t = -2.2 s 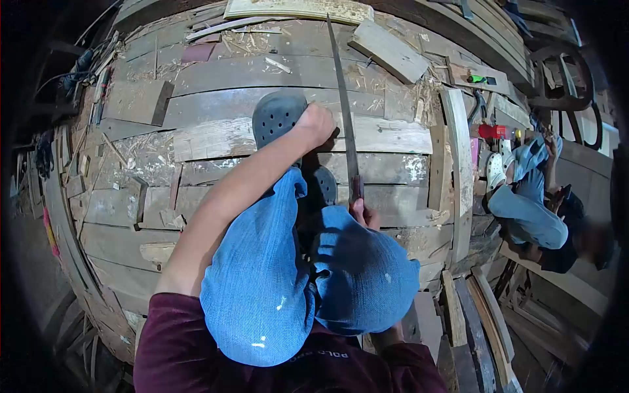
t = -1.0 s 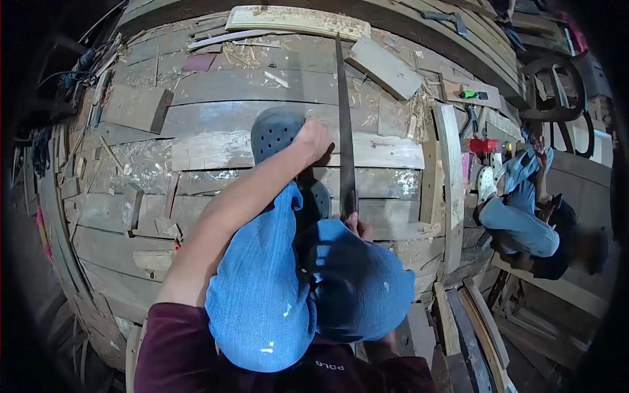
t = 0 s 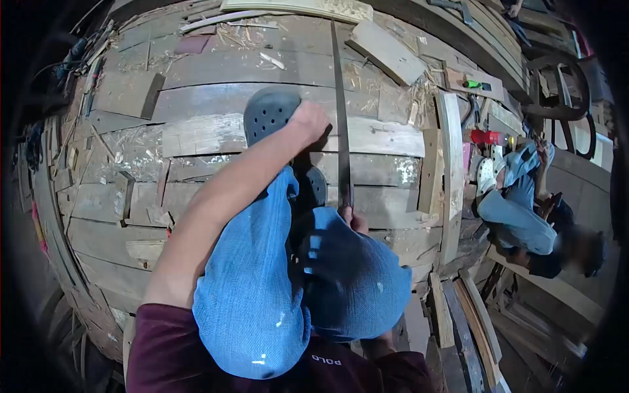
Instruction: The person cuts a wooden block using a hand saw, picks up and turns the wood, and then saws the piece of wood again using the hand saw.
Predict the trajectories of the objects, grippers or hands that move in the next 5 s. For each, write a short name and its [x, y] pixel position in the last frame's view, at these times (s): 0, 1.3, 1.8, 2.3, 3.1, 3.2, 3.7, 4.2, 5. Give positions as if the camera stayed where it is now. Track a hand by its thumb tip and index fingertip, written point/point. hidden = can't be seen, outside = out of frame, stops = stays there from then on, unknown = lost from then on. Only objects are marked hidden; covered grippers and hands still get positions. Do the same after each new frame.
right hand: [347, 211]/[341, 218] [347, 207]/[340, 222] [353, 205]/[344, 218] [351, 206]/[343, 220] [352, 204]/[343, 222] [352, 206]/[343, 223] [348, 195]/[342, 213] [351, 199]/[343, 219] [349, 205]/[344, 222]

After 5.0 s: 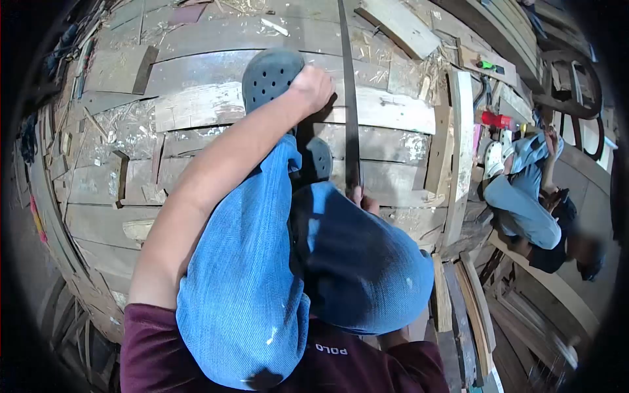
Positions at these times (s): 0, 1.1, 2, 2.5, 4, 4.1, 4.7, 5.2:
hand saw with red-brown handle: [351, 110] [350, 118] [350, 121] [351, 119] [350, 124] [350, 112] [353, 122] [351, 130]
right hand: [356, 182]/[349, 200] [359, 184]/[353, 206] [357, 188]/[350, 206] [356, 182]/[348, 203] [357, 179]/[349, 199] [355, 163]/[350, 188] [357, 175]/[350, 197] [359, 186]/[353, 205]

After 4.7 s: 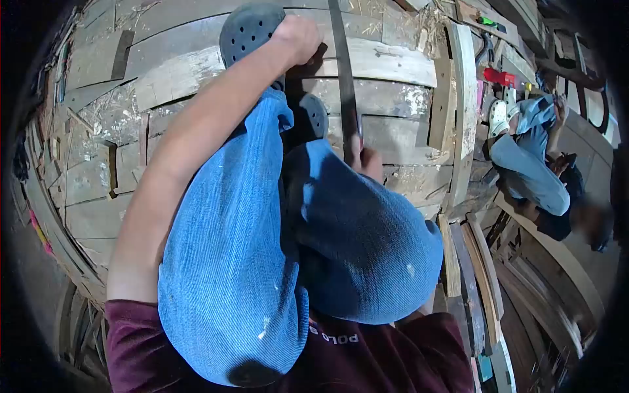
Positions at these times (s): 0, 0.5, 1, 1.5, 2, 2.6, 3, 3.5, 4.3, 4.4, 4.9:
hand saw with red-brown handle: [345, 71] [344, 79] [343, 67] [342, 74] [344, 70] [341, 70] [345, 62] [344, 77] [345, 85] [344, 78] [351, 83]
right hand: [354, 128]/[349, 153] [357, 139]/[352, 162] [352, 130]/[350, 154] [353, 132]/[350, 155] [352, 137]/[349, 163] [353, 130]/[347, 156] [354, 115]/[349, 142] [356, 134]/[352, 160] [356, 146]/[352, 165] [353, 136]/[352, 161] [366, 146]/[360, 169]

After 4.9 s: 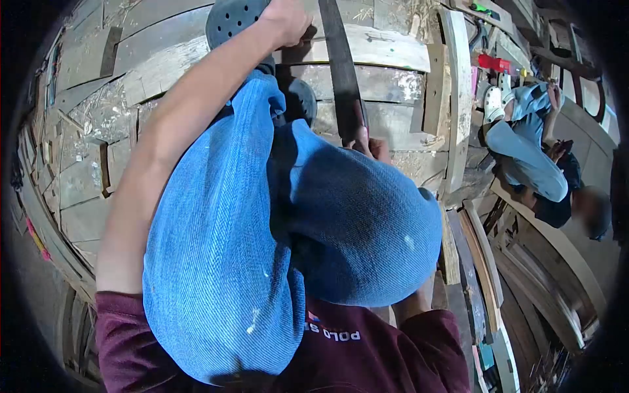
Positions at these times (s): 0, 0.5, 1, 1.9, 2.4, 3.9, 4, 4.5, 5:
hand saw with red-brown handle: [342, 67] [351, 71] [353, 79] [343, 72] [349, 73] [347, 52] [350, 58] [341, 43] [351, 65]
left hand: [295, 36]/[293, 26] [297, 42]/[293, 28] [292, 39]/[297, 14] [287, 41]/[293, 20] [290, 32]/[293, 25] [291, 37]/[300, 9] [292, 35]/[300, 7] [294, 40]/[301, 13] [294, 39]/[300, 8]
right hand: [359, 130]/[353, 154] [371, 161]/[368, 150] [369, 155]/[357, 147] [352, 166]/[351, 154] [356, 167]/[356, 154] [365, 164]/[366, 143] [366, 163]/[367, 145] [356, 144]/[359, 131] [372, 173]/[373, 151]

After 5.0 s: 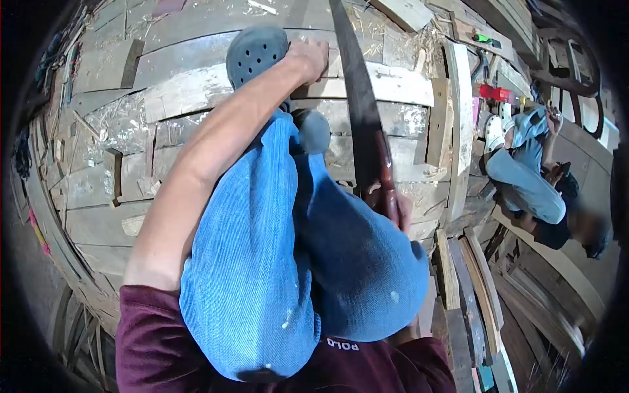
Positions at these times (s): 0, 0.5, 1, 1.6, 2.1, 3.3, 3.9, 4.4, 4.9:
hand saw with red-brown handle: [363, 106] [365, 109] [368, 109] [366, 98] [372, 99] [364, 87] [367, 90] [371, 96] [378, 101]
left hand: [310, 75]/[317, 45] [314, 78]/[318, 48] [311, 78]/[316, 51] [322, 71]/[312, 47] [322, 70]/[318, 46] [324, 75]/[319, 52] [330, 74]/[320, 51] [322, 72]/[321, 51] [324, 73]/[322, 51]
right hand: [379, 205]/[380, 185] [383, 223]/[386, 200] [390, 229]/[393, 196] [392, 207]/[389, 185] [407, 197]/[403, 180] [382, 188]/[392, 167] [381, 186]/[385, 169] [383, 199]/[385, 176] [397, 209]/[389, 191]

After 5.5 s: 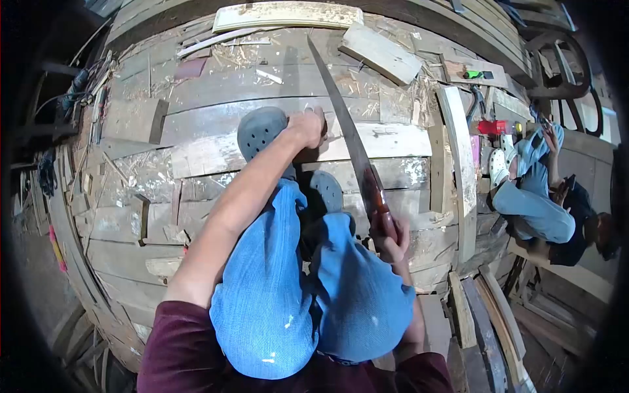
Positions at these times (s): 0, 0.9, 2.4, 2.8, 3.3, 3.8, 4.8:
hand saw with red-brown handle: [358, 152] [364, 160] [356, 143] [364, 163] [352, 146] [361, 168] [461, 198]
brown wooden block: [321, 131] [324, 129] [325, 133] [326, 133] [326, 131] [325, 136] [363, 96]
left hand: [321, 139]/[313, 115] [319, 137]/[315, 116] [322, 137]/[320, 116] [320, 131]/[319, 114] [321, 138]/[318, 117] [319, 136]/[320, 118] [404, 90]/[378, 50]
right hand: [384, 237]/[381, 219] [384, 242]/[389, 217] [366, 220]/[365, 212] [382, 249]/[377, 233] [367, 233]/[368, 216] [378, 249]/[381, 232] [446, 318]/[448, 294]

